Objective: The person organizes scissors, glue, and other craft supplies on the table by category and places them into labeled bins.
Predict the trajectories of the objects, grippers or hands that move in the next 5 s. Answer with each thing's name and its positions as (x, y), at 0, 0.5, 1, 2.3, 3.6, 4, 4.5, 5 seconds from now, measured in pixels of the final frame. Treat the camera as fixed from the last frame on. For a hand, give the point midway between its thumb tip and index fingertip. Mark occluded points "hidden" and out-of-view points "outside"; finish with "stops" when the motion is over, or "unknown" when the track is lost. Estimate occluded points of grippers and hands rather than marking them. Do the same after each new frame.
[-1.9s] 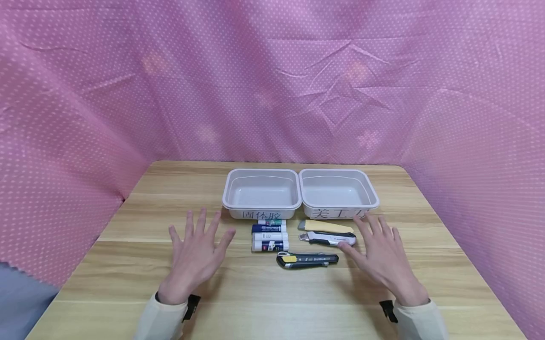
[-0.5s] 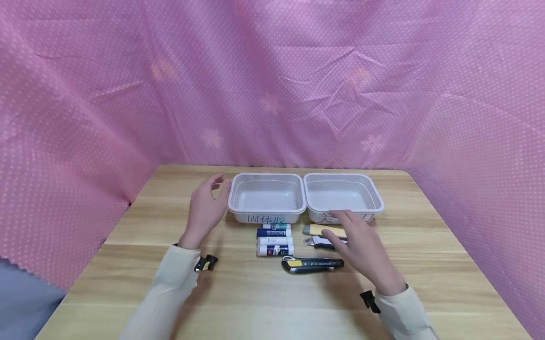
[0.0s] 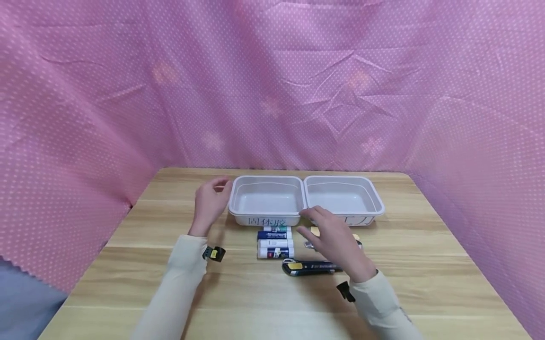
left hand: (226, 180) (228, 189) (229, 191) (230, 195) stops
right hand: (294, 223) (282, 239) (280, 249) (280, 253) stops

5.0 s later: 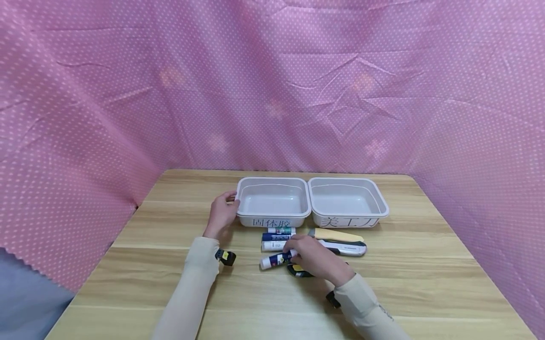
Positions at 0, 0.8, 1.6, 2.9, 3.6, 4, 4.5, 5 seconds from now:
glue stick with navy picture label and white ends: (278, 260) (278, 255) (277, 239) (280, 209) (287, 198) stops
right hand: (284, 256) (282, 253) (279, 237) (283, 212) (292, 203) stops

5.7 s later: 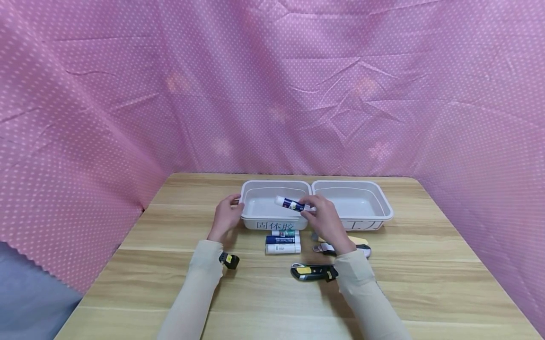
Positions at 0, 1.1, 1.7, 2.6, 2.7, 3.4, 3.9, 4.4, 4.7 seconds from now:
right hand: (297, 208) (296, 211) (297, 211) (294, 213) (293, 213) (291, 218) (290, 218) (285, 227) (283, 236)

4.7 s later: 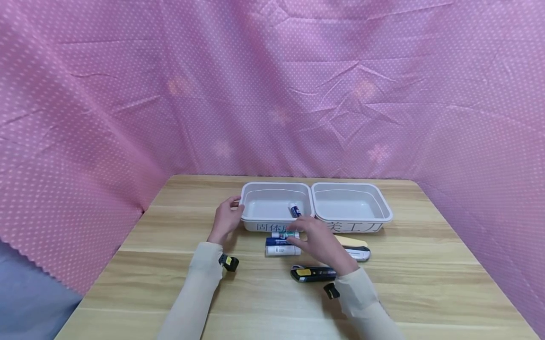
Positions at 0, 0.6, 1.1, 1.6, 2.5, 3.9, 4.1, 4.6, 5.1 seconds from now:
right hand: (283, 236) (281, 243) (283, 248) (283, 250) (283, 252) stops

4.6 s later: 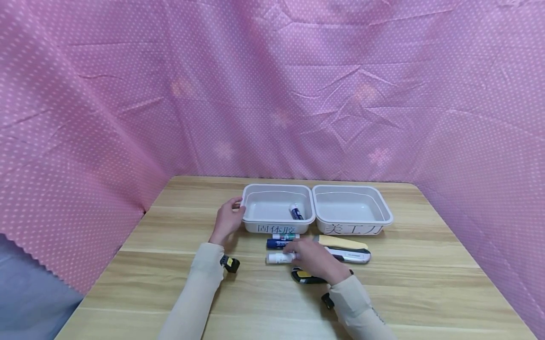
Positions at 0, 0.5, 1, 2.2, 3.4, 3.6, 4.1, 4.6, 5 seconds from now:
white glue stick: (284, 258) (284, 258) (283, 258) (285, 247) (283, 241) (283, 237) (285, 227) (290, 217) (292, 212)
right hand: (284, 258) (284, 258) (283, 257) (283, 247) (283, 241) (283, 238) (285, 228) (289, 218) (290, 214)

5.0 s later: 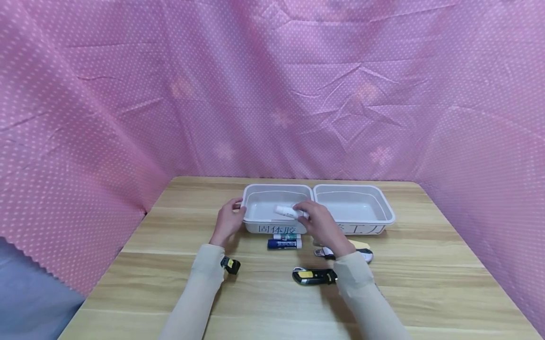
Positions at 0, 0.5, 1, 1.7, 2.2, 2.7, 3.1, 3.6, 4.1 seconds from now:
white glue stick: (292, 212) (293, 212) (292, 213) (289, 213) (278, 208) stops
right hand: (291, 214) (291, 214) (291, 214) (291, 216) (291, 216) (291, 216) (290, 223) (288, 236) (287, 244)

